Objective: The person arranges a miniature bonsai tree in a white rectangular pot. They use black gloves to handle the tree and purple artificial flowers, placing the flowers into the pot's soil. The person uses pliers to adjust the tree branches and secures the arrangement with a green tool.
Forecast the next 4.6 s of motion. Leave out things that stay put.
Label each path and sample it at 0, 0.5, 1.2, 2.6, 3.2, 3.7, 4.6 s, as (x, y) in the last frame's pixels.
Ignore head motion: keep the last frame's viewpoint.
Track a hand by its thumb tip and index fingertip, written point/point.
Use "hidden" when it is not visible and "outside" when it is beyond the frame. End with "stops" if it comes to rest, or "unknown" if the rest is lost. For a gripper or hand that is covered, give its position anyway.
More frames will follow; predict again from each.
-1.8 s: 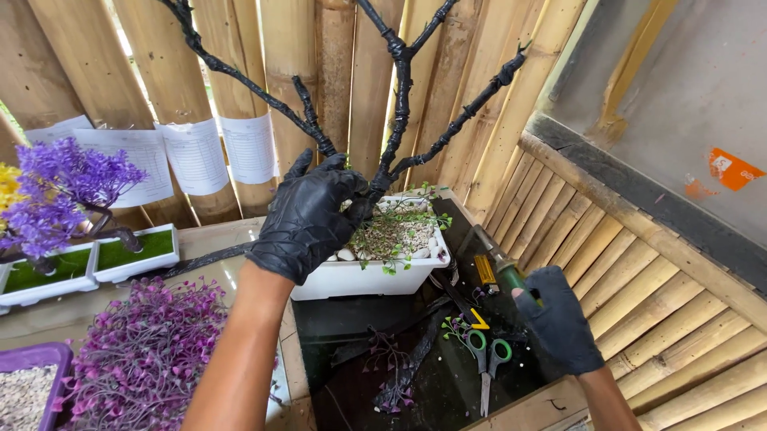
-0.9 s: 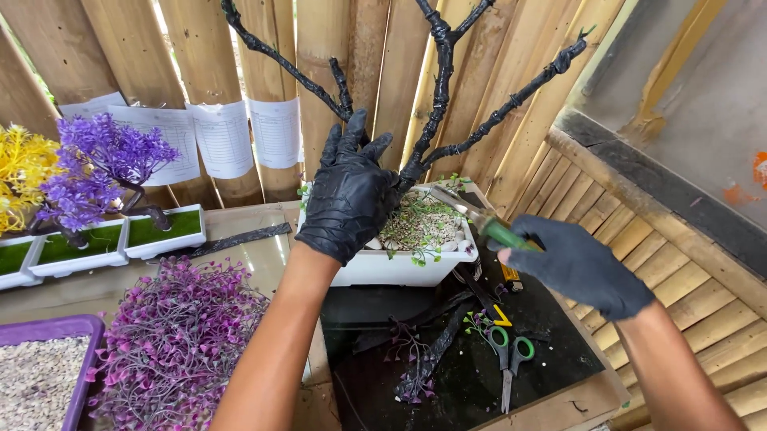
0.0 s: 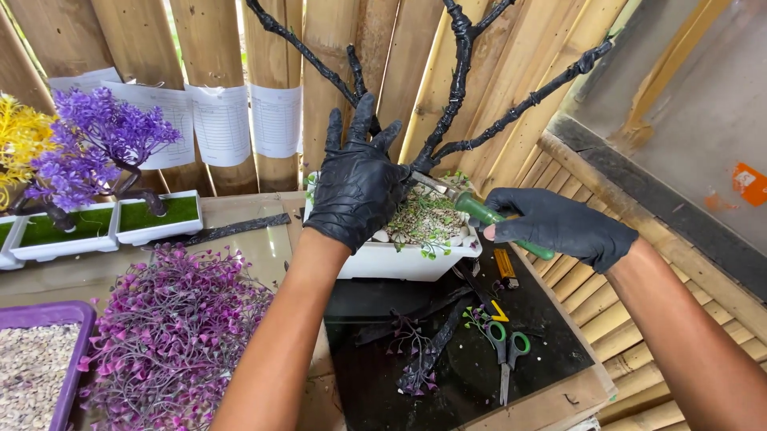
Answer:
green and yellow handled pliers: (463, 201) (464, 204) (547, 210) (468, 184) (466, 188) (474, 186) (463, 184)
left hand: (420, 190)/(421, 127) (423, 196)/(423, 135) (421, 173)/(411, 181) (428, 183)/(422, 140) (435, 185)/(429, 142) (430, 184)/(423, 140) (424, 187)/(417, 145)
right hand: (482, 226)/(477, 212) (483, 232)/(483, 223) (561, 249)/(538, 234) (493, 219)/(492, 200) (491, 222)/(483, 204) (499, 219)/(494, 195) (490, 215)/(478, 191)

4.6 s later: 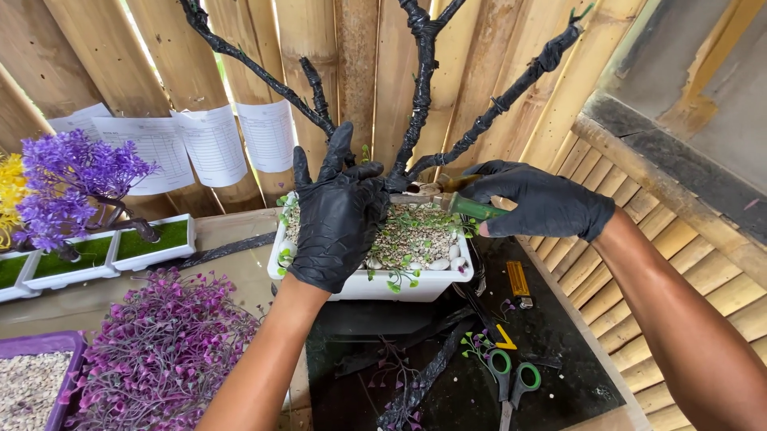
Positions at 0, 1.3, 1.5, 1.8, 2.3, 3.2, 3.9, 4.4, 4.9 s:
green and yellow handled pliers: (448, 198) (445, 200) (446, 200) (448, 201) (447, 201) (478, 188) (450, 181) stops
left hand: (400, 205)/(390, 158) (403, 207)/(393, 157) (403, 207)/(393, 157) (405, 212)/(395, 161) (412, 213)/(402, 161) (411, 214)/(401, 164) (394, 210)/(392, 180) stops
right hand: (479, 234)/(468, 205) (467, 235)/(468, 218) (465, 234)/(472, 217) (467, 222)/(474, 214) (471, 230)/(457, 207) (510, 219)/(515, 198) (472, 209)/(467, 176) (472, 214)/(464, 181) (468, 212)/(480, 191)

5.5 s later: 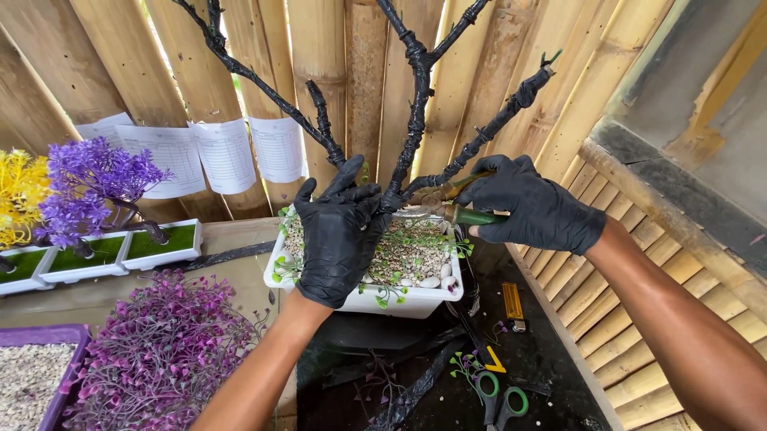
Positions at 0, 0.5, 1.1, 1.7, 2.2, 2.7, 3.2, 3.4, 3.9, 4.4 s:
green and yellow handled pliers: (448, 208) (456, 212) (452, 209) (450, 216) (452, 222) (451, 223) (455, 234) (489, 232) (538, 332) (494, 313)
left hand: (392, 216)/(387, 201) (396, 217)/(389, 197) (398, 224)/(388, 199) (392, 214)/(386, 202) (392, 212)/(387, 202) (395, 213)/(388, 202) (399, 212)/(388, 197) (405, 220)/(386, 194) (373, 225)/(374, 213) (379, 216)/(373, 213)
right hand: (468, 240)/(472, 210) (474, 241)/(479, 214) (468, 241)/(465, 200) (467, 249)/(462, 215) (462, 256)/(465, 227) (460, 261)/(463, 223) (461, 268)/(466, 233) (495, 278)/(498, 247) (549, 368)/(555, 361) (495, 337)/(511, 354)

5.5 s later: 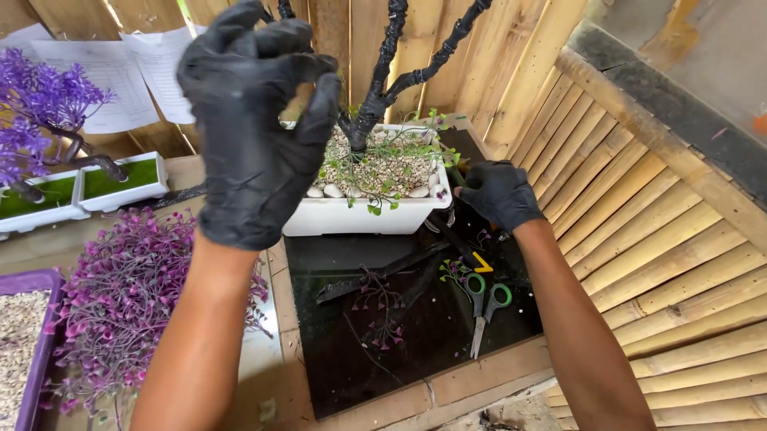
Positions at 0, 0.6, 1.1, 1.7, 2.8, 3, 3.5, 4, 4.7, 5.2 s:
purple artificial flower sprig: (380, 306) (381, 304) (415, 294) (388, 169) (436, 98) (436, 122) (407, 139) (412, 130) (383, 160) (369, 162)
left hand: (331, 73)/(331, 68) (301, 101)/(297, 16) (329, 134)/(342, 105) (357, 135)/(363, 120) (368, 126)/(362, 100) (362, 129)/(357, 104) (360, 111)/(371, 105) (369, 113)/(382, 97) (365, 114)/(381, 97) (365, 108)/(365, 73)
right hand: (456, 187)/(467, 167) (375, 292)/(373, 265) (405, 269)/(395, 240) (378, 139)/(379, 124) (403, 127)/(391, 117) (399, 128)/(393, 118) (379, 128)/(382, 112) (386, 120)/(390, 118) (382, 135)/(379, 119) (379, 122)/(371, 120)

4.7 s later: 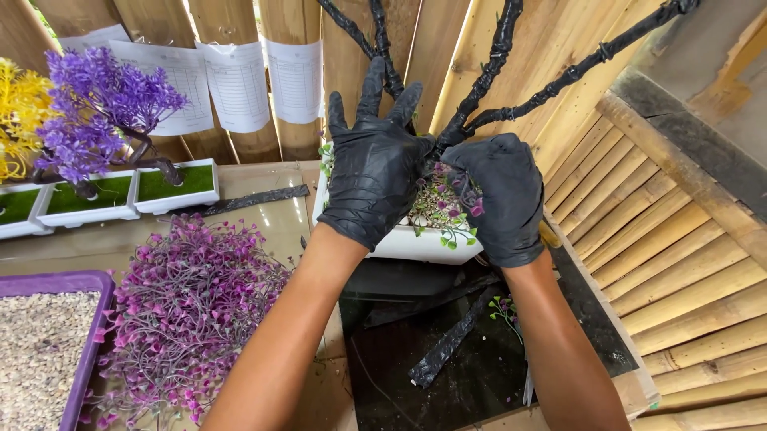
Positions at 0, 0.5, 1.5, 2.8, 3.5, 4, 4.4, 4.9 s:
purple artificial flower sprig: (453, 192) (438, 193) (431, 192) (430, 219) stops
left hand: (441, 144)/(458, 129) (438, 138)/(440, 103) (429, 147)/(439, 142) (315, 80)/(302, 28) (273, 306)/(277, 276) (293, 274)/(301, 241) (420, 159)/(425, 136) (431, 151)/(423, 134)
right hand: (454, 167)/(452, 150) (454, 154)/(444, 151) (447, 156)/(440, 147) (622, 208)/(609, 191) (330, 378)/(316, 364) (498, 203)/(495, 190) (528, 160)/(531, 140) (474, 163)/(470, 137)

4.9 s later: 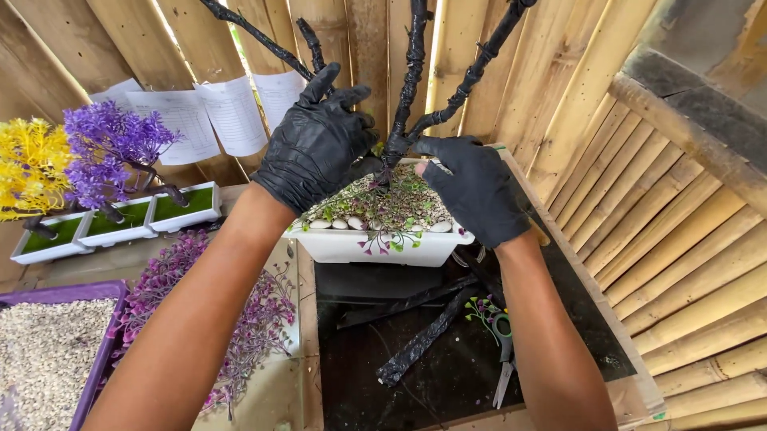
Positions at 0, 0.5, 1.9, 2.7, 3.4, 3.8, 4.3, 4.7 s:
purple artificial flower sprig: (383, 220) (383, 220) (387, 197) (389, 190) (396, 182) (398, 192) (397, 217) (397, 217)
left hand: (381, 158)/(374, 143) (380, 140)/(369, 147) (386, 137)/(375, 160) (389, 146)/(382, 149) (390, 149)/(385, 142) (387, 151)/(384, 140) (386, 167)/(386, 134) (391, 170)/(387, 140)
right hand: (419, 166)/(420, 141) (413, 167)/(408, 156) (413, 169)/(405, 161) (413, 165)/(406, 160) (416, 166)/(405, 155) (417, 161)/(409, 152) (428, 172)/(422, 170) (411, 188)/(411, 183)

